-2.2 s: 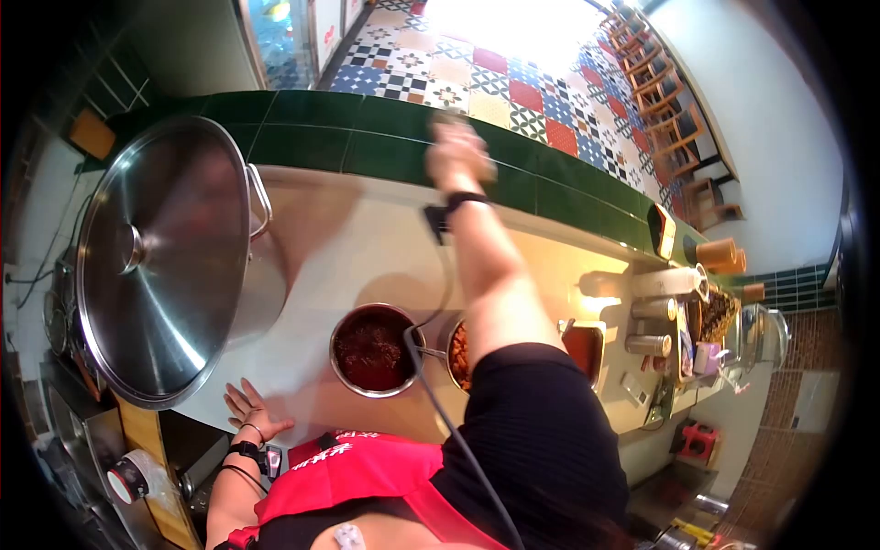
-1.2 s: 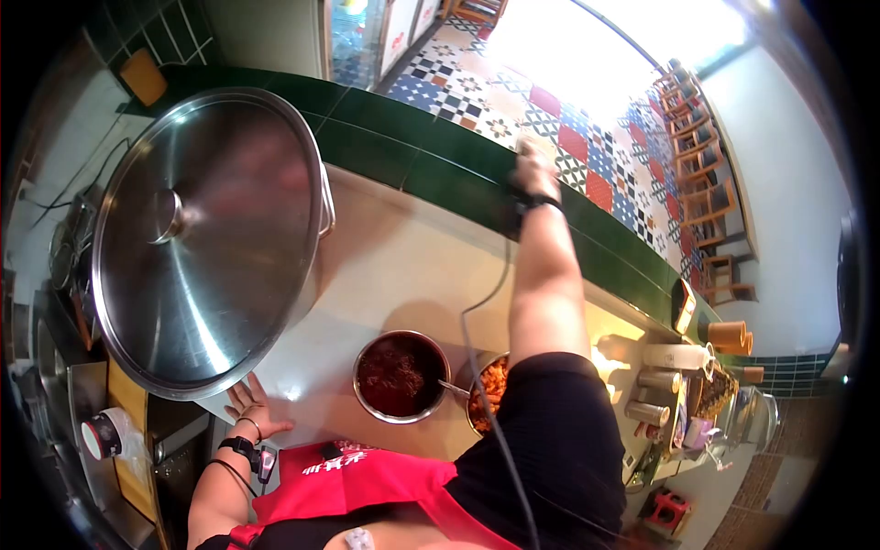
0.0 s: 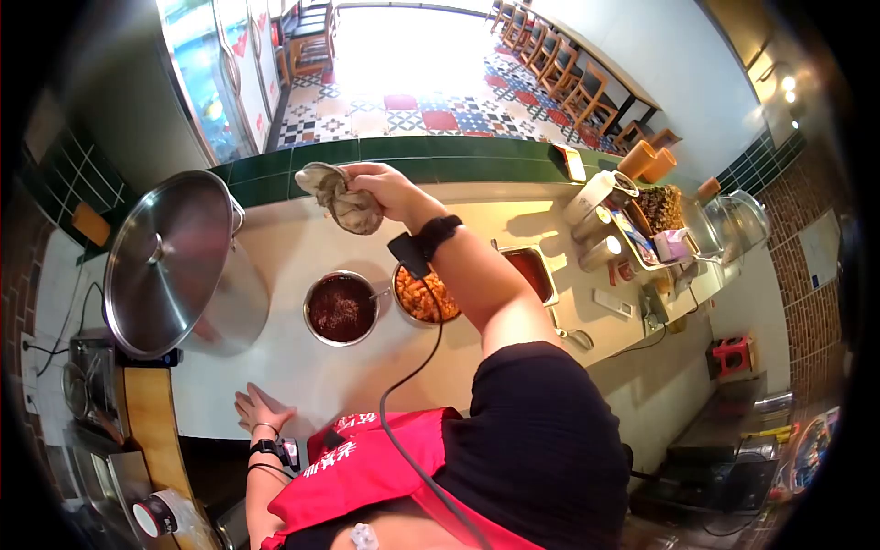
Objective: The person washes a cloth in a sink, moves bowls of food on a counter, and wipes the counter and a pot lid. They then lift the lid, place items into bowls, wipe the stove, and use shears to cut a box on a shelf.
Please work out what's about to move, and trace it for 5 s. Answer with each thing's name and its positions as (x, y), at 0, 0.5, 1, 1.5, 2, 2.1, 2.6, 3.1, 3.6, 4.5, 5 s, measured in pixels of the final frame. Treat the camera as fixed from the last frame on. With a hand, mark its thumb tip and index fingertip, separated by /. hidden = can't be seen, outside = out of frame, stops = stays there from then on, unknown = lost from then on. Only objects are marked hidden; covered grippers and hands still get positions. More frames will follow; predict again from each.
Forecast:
beige cleaning cloth: (344, 199) (290, 491) (296, 458) (183, 447) (262, 539) outside outside outside hidden hidden hidden
left hand: (292, 412)/(247, 382) (294, 507)/(277, 504) outside outside outside outside outside outside outside outside outside
right hand: (353, 183)/(333, 171) (305, 433)/(287, 431) (289, 409)/(282, 408) (180, 422)/(180, 411) (253, 524)/(254, 529) outside outside outside unknown

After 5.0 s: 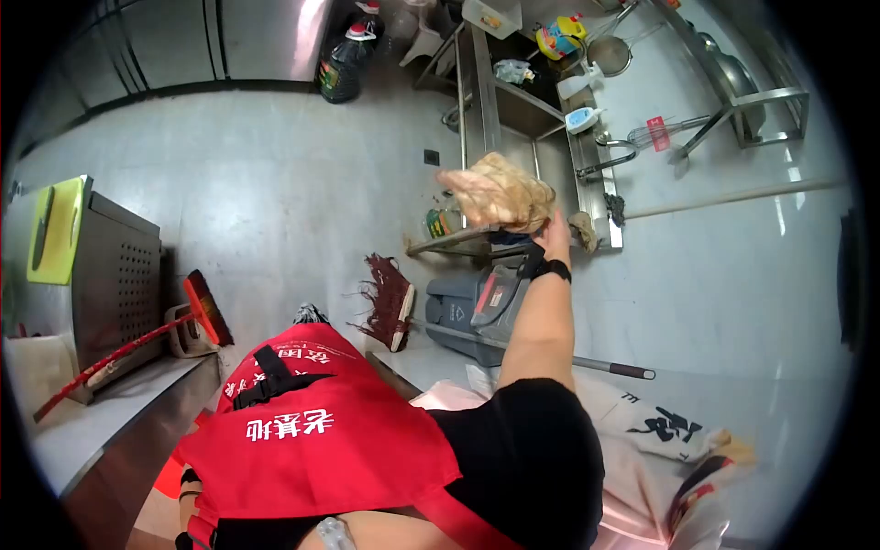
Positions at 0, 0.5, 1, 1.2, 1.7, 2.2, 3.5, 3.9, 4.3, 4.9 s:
beige cleaning cloth: (500, 194) (475, 193) (475, 193) hidden hidden hidden hidden hidden hidden hidden
left hand: (206, 418)/(203, 418) (212, 416)/(207, 416) (232, 487)/(232, 487) (249, 513)/(250, 513) (295, 541)/(298, 538) outside outside outside unknown
right hand: (556, 204)/(545, 202) (394, 279)/(393, 282) (252, 291)/(253, 288) (192, 400)/(191, 395) (189, 507)/(192, 503) (159, 500)/(161, 497) outside unknown

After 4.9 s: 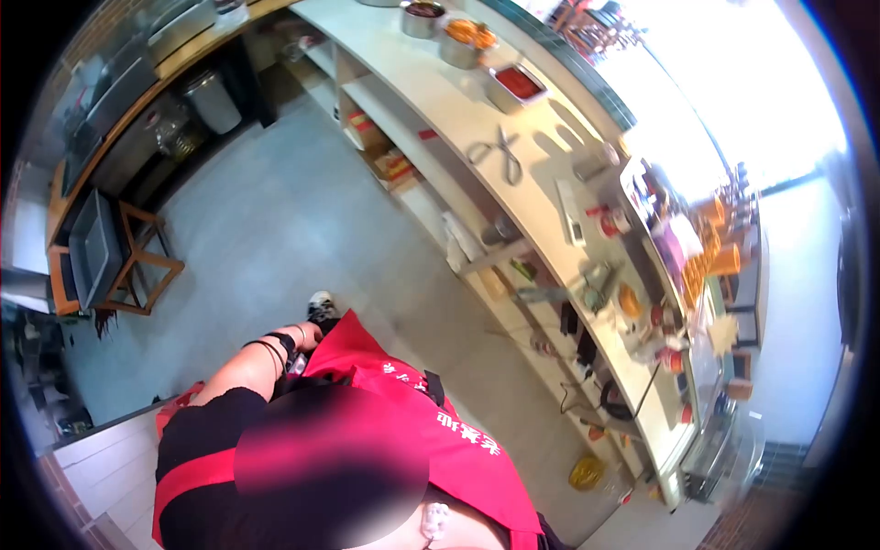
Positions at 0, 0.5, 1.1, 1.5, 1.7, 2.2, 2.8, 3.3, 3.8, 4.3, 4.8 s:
metal kitchen shears: (499, 151) (499, 151) (499, 151) (499, 151) (499, 151) (499, 151) (522, 164) (360, 146) (342, 164) (350, 150) (357, 146)
left hand: (321, 346)/(322, 340) (246, 290)/(254, 287) (220, 158)/(227, 163) (224, 116)/(228, 121) (222, 112)/(224, 123) (288, 114)/(286, 115) (356, 141)/(357, 139) (366, 143)/(371, 144) (370, 129)/(382, 136) (342, 102)/(344, 104) (337, 98)/(339, 100)
right hand: (430, 428)/(429, 424) (367, 305)/(370, 306) (331, 156)/(329, 167) (294, 158)/(291, 163) (267, 150)/(264, 156) (486, 145)/(507, 146) (522, 174)/(528, 184) (356, 153)/(363, 151) (334, 171)/(339, 168) (345, 153)/(357, 155) (353, 148)/(367, 148)

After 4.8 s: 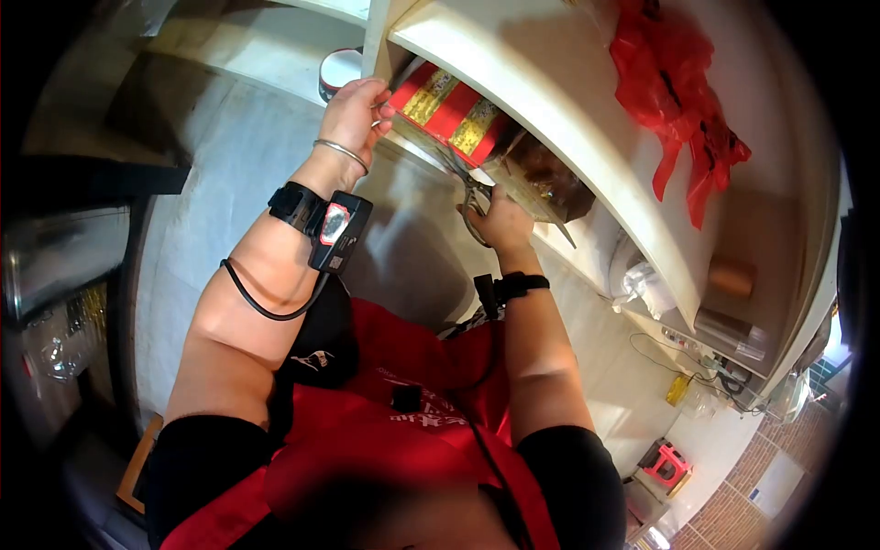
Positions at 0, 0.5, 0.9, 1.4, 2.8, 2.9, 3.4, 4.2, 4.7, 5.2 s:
metal kitchen shears: (470, 192) (469, 171) (444, 160) (431, 198) (418, 179) (416, 175) (415, 170) (427, 155) (440, 158) (445, 183)
left hand: (382, 79)/(384, 79) (377, 76)/(387, 80) (378, 79)/(387, 83) (391, 77)/(395, 79) (384, 74)/(388, 76) (385, 74)/(389, 76) (382, 77)/(388, 79) (406, 104)/(404, 106) (424, 128)/(424, 96) (427, 126)/(427, 93)
right hand: (466, 207)/(497, 195) (476, 193)/(494, 168) (449, 178)/(467, 160) (415, 196)/(430, 209) (411, 159)/(405, 180) (407, 154)/(403, 175) (415, 147)/(401, 172) (434, 135)/(416, 159) (453, 133)/(430, 159) (444, 168)/(435, 194)

